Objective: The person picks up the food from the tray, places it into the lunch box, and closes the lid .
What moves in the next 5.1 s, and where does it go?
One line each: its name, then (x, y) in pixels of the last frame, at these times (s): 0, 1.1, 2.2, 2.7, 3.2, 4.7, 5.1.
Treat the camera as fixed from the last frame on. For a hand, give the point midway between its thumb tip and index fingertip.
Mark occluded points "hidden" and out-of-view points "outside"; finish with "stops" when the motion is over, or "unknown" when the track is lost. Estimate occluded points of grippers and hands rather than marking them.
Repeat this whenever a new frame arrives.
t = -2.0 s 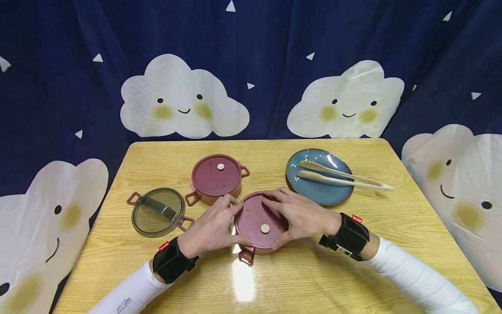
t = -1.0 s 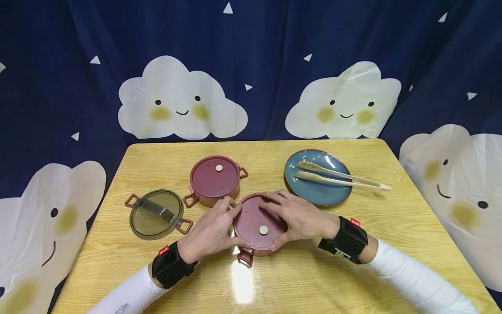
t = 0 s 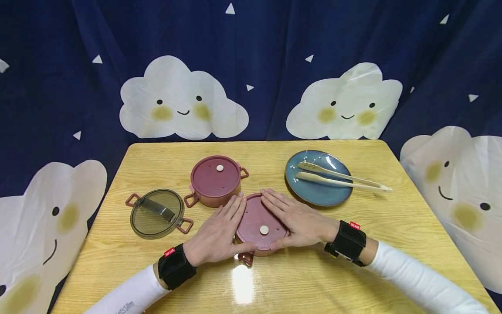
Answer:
left hand: (254, 221) (251, 221) (246, 222) (246, 218) (245, 211) (247, 203) (246, 204)
right hand: (267, 221) (267, 218) (264, 197) (271, 198) (278, 202) (287, 215) (285, 212)

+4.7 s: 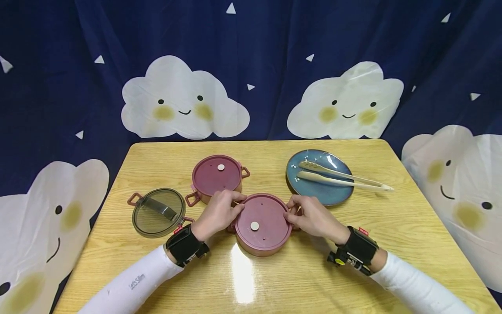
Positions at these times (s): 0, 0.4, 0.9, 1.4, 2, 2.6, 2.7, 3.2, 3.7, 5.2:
maroon lunch box tier with lid: (217, 178) (217, 178) (217, 178) (217, 178) (217, 178) (217, 178) (217, 178) (217, 178) (217, 180) (225, 172)
left hand: (248, 202) (248, 203) (235, 213) (238, 220) (242, 219) (215, 197) (209, 193) (191, 181) (196, 181) (205, 168)
right hand: (288, 214) (286, 211) (295, 209) (295, 215) (290, 216) (275, 185) (270, 180) (252, 166) (239, 163) (247, 162)

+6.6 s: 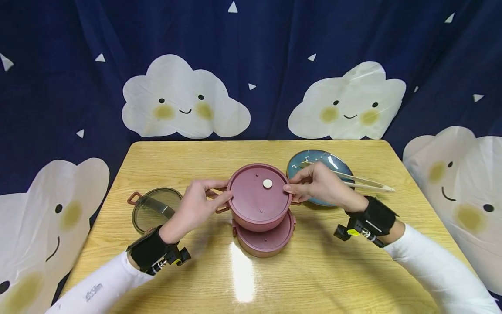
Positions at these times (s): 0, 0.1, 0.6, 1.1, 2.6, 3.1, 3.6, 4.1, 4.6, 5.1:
maroon lunch box tier with lid: (260, 196) (261, 200) (267, 211) stops
left hand: (236, 189) (237, 193) (243, 203) (242, 207) (235, 218) (238, 224) (238, 226) stops
right hand: (288, 191) (289, 194) (297, 205) (297, 209) (300, 217) (296, 225) (296, 224) (295, 226) stops

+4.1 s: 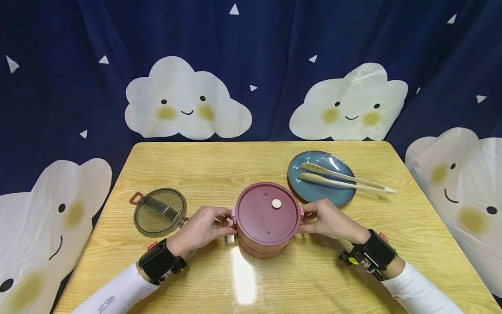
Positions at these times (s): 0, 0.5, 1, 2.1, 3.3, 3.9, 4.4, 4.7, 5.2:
left hand: (239, 226) (239, 229) (241, 228) (237, 213) (241, 217) (241, 217) (241, 216) (239, 213) (214, 200)
right hand: (295, 227) (294, 228) (292, 226) (298, 210) (296, 214) (296, 214) (294, 215) (296, 213) (299, 208)

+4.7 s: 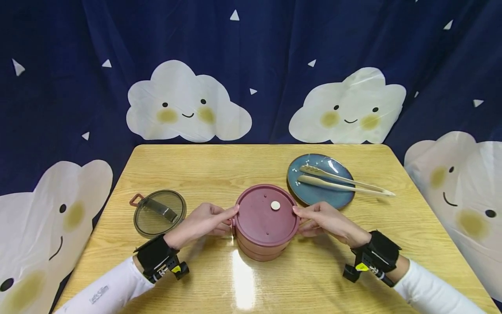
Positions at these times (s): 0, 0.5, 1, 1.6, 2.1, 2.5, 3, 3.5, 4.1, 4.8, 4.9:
maroon lunch box tier with lid: (267, 218) (267, 218) (266, 218) (267, 217) (267, 217) (267, 217) (267, 218) (267, 218) (270, 221) (268, 230) (267, 230)
smoky transparent lid with handle and clips: (159, 214) (159, 214) (159, 214) (161, 214) (161, 213) (167, 208) (176, 204) (193, 207) (235, 212) (260, 215) (262, 215)
left hand: (238, 214) (213, 201) (185, 204) (172, 214) (171, 211) (181, 204) (191, 198) (209, 200) (252, 206) (278, 208) (280, 208)
right hand: (295, 215) (298, 210) (300, 209) (302, 210) (302, 211) (302, 210) (302, 210) (302, 210) (301, 210) (305, 208) (306, 207)

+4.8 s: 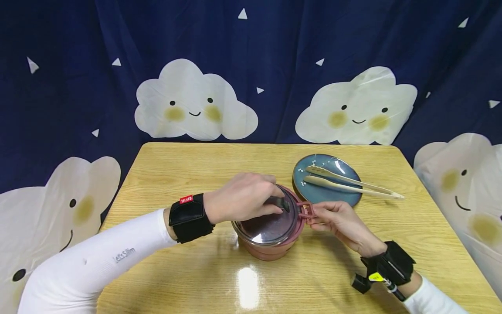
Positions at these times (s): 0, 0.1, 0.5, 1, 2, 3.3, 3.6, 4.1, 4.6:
left hand: (284, 208) (285, 208) (290, 208) (292, 208) (242, 216) stops
right hand: (311, 209) (312, 207) (323, 196) (316, 199) (306, 217) stops

